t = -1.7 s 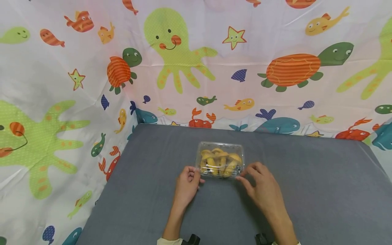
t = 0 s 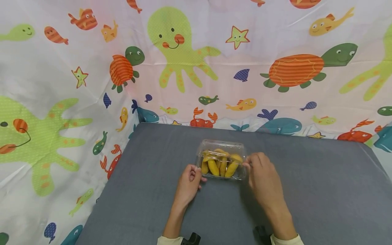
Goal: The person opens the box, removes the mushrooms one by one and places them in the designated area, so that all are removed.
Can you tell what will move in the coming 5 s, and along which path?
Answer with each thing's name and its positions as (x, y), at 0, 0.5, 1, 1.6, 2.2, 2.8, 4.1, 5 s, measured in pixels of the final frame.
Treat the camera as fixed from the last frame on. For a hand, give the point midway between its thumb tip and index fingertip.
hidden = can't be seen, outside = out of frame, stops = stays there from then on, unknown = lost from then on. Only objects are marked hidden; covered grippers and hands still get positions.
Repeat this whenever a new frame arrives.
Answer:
right hand: (247, 163) (250, 149) (250, 141) (250, 133) (248, 131) (246, 134) (246, 135) (246, 138)

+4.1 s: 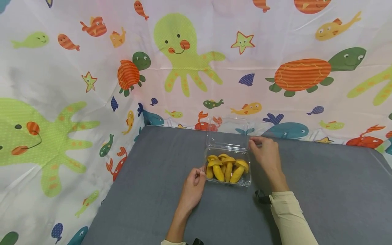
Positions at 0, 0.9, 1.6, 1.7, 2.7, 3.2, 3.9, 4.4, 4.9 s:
bright yellow toy mushroom: (239, 170) (239, 170) (239, 170) (239, 170) (239, 170) (239, 170) (238, 173) (240, 170) (253, 162)
right hand: (251, 139) (251, 142) (251, 143) (252, 143) (250, 143) (242, 160) (241, 164) (244, 160) (256, 152)

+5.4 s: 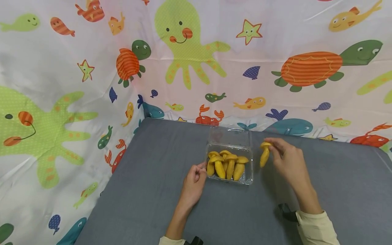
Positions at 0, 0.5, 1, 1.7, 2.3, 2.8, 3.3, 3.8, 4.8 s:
right hand: (268, 143) (271, 142) (268, 140) (263, 140) (262, 140) (260, 140) (253, 142) (242, 153) (233, 157)

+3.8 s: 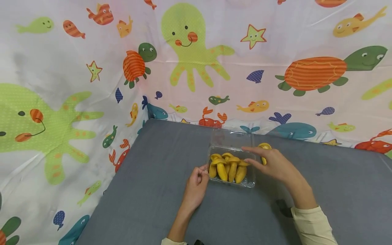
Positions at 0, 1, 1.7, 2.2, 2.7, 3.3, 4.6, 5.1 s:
ochre yellow toy mushroom: (233, 169) (232, 169) (236, 168) (240, 166) (250, 160) (267, 152) (285, 153) (283, 156)
right hand: (245, 156) (236, 159) (237, 158) (242, 155) (252, 150) (271, 141) (289, 143) (286, 145)

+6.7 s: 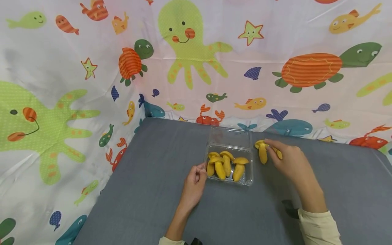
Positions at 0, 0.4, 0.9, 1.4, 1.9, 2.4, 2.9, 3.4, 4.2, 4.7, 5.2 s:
bright yellow toy mushroom: (219, 167) (219, 167) (219, 167) (219, 167) (219, 168) (225, 163) (263, 156) (294, 151) (305, 154) (303, 156) (302, 157)
right hand: (266, 145) (248, 151) (230, 158) (222, 157) (220, 160) (227, 154) (265, 146) (298, 140) (310, 143) (306, 145) (304, 147)

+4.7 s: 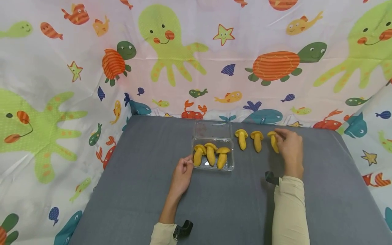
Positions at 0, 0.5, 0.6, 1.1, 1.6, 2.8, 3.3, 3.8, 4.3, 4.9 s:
right hand: (277, 132) (275, 133) (275, 134) (276, 133) (275, 127) (223, 148) (221, 151) (220, 151) (220, 150) (221, 147)

